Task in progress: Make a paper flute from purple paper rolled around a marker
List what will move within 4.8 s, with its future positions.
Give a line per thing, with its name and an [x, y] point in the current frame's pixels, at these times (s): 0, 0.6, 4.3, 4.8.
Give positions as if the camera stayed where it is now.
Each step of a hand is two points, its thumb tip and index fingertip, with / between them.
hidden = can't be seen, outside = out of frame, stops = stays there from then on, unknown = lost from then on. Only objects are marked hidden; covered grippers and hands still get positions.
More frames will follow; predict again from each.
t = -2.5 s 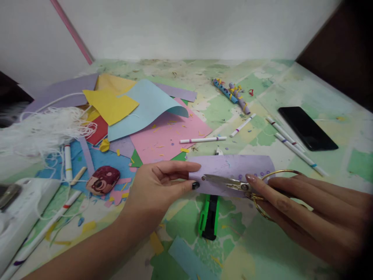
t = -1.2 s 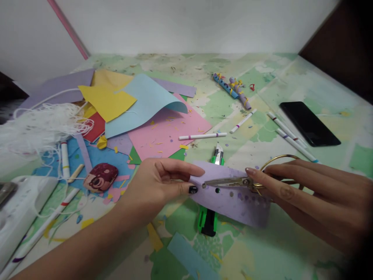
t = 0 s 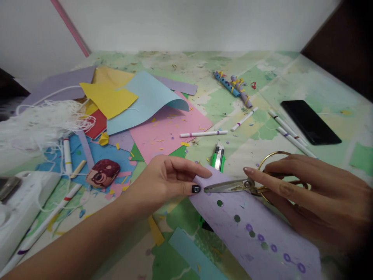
purple paper strip with holes: [249, 229] [235, 232] [193, 192] [184, 201]
gold-handled scissors: [255, 187] [249, 183] [263, 148] [263, 148]
left hand: [203, 188]/[209, 175] [205, 184]/[217, 178] unknown
right hand: [265, 183]/[246, 173] [265, 178]/[241, 169] [237, 209]/[224, 202] [224, 215]/[210, 217]

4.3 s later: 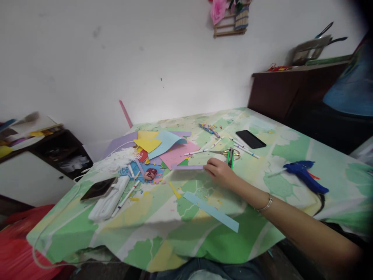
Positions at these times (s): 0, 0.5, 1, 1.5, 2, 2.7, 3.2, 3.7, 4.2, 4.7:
purple paper strip with holes: [191, 167] [188, 175] [187, 173] [190, 172] [188, 171] [189, 171] [190, 170] [190, 170] [190, 168] [185, 156]
right hand: [208, 170]/[204, 171] [205, 177]/[201, 181] [206, 174]/[201, 178] [206, 171]/[202, 172] [198, 172]/[197, 174] [200, 168]/[195, 170] [198, 169]/[196, 171] [198, 169]/[199, 172] [197, 169]/[196, 169] [192, 162]/[193, 160]

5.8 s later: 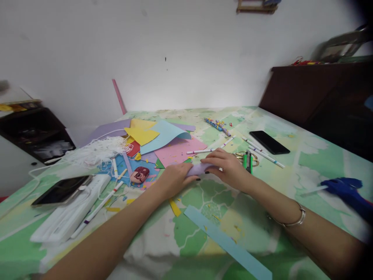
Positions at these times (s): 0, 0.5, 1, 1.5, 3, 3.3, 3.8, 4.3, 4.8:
purple paper strip with holes: [199, 169] [198, 176] [200, 177] [199, 177] [203, 181] [201, 170] [198, 173] [203, 162] [203, 162]
left hand: [198, 177]/[191, 173] [201, 183]/[193, 177] [202, 184]/[192, 178] [203, 186]/[190, 179] [200, 185]/[194, 182] [193, 170]/[194, 171] [197, 178]/[198, 184] [206, 179]/[203, 172] [200, 170]/[197, 172]
right hand: [206, 168]/[200, 162] [208, 177]/[205, 179] [209, 174]/[204, 176] [208, 178]/[202, 177] [214, 178]/[214, 179] [211, 168]/[213, 171] [215, 162]/[213, 165] [210, 158]/[208, 149] [212, 158]/[210, 155]

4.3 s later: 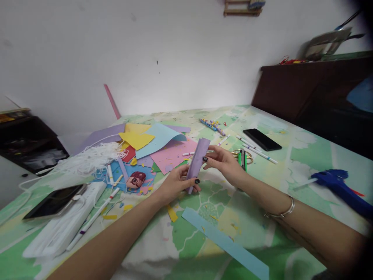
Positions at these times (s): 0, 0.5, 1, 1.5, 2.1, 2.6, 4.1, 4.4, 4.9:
purple paper strip with holes: [198, 163] [198, 163] [194, 167] [203, 174] [192, 160] [196, 161] [199, 168] [199, 166] [194, 166]
left hand: [202, 180]/[199, 173] [196, 171]/[193, 173] [197, 182]/[197, 177] [197, 182]/[205, 171] [193, 168]/[191, 163] [196, 172]/[197, 162] [203, 182]/[204, 185] [206, 180]/[204, 176] [201, 177]/[199, 171]
right hand: [205, 159]/[203, 150] [206, 159]/[205, 156] [205, 157]/[202, 151] [205, 161]/[206, 159] [201, 162]/[200, 156] [199, 167]/[194, 158] [201, 168]/[200, 161] [202, 164]/[202, 156] [197, 167]/[201, 165]

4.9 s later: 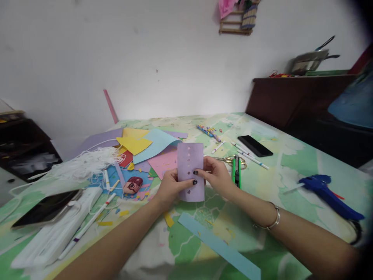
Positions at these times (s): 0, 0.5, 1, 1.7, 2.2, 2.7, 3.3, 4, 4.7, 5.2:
purple paper strip with holes: [191, 171] [175, 165] [170, 162] [165, 158] [162, 158] [163, 159] [163, 161] [166, 162] [201, 194] [198, 226]
gold-handled scissors: [229, 161] [231, 160] [229, 160] [228, 164] [219, 166] [198, 188] [198, 190] [223, 176] [246, 184] [262, 189]
left hand: [197, 182]/[196, 176] [185, 169]/[184, 168] [180, 165]/[179, 162] [175, 161]/[173, 157] [172, 159]/[171, 156] [173, 160]/[172, 158] [174, 161]/[173, 157] [174, 164]/[174, 159] [197, 202]/[200, 193] [185, 214]/[194, 216]
right hand: [194, 173]/[198, 170] [232, 161]/[238, 159] [230, 164]/[228, 160] [231, 167]/[233, 166] [212, 162]/[218, 172] [186, 189]/[198, 195] [187, 191]/[197, 197] [216, 182]/[221, 183] [241, 181]/[230, 180] [223, 243]/[215, 225]

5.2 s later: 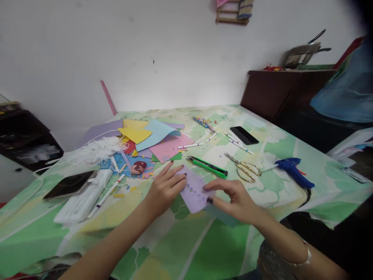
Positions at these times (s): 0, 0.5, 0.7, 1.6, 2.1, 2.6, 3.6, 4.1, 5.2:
purple paper strip with holes: [192, 191] [192, 183] [193, 184] [193, 189] [194, 188] [195, 186] [199, 185] [198, 186] [195, 187]
left hand: [182, 184]/[190, 186] [179, 209]/[181, 201] [175, 207]/[178, 204] [181, 201]/[183, 205] [182, 198]/[186, 201] [190, 194]/[193, 198] [186, 190]/[185, 196] [182, 192]/[179, 197] [201, 212]/[203, 198]
right hand: [209, 198]/[204, 189] [179, 199]/[183, 203] [176, 199]/[179, 203] [206, 196]/[205, 199] [208, 192]/[205, 195] [208, 190]/[206, 194] [207, 190]/[215, 191] [217, 187]/[220, 191] [223, 185]/[225, 187]

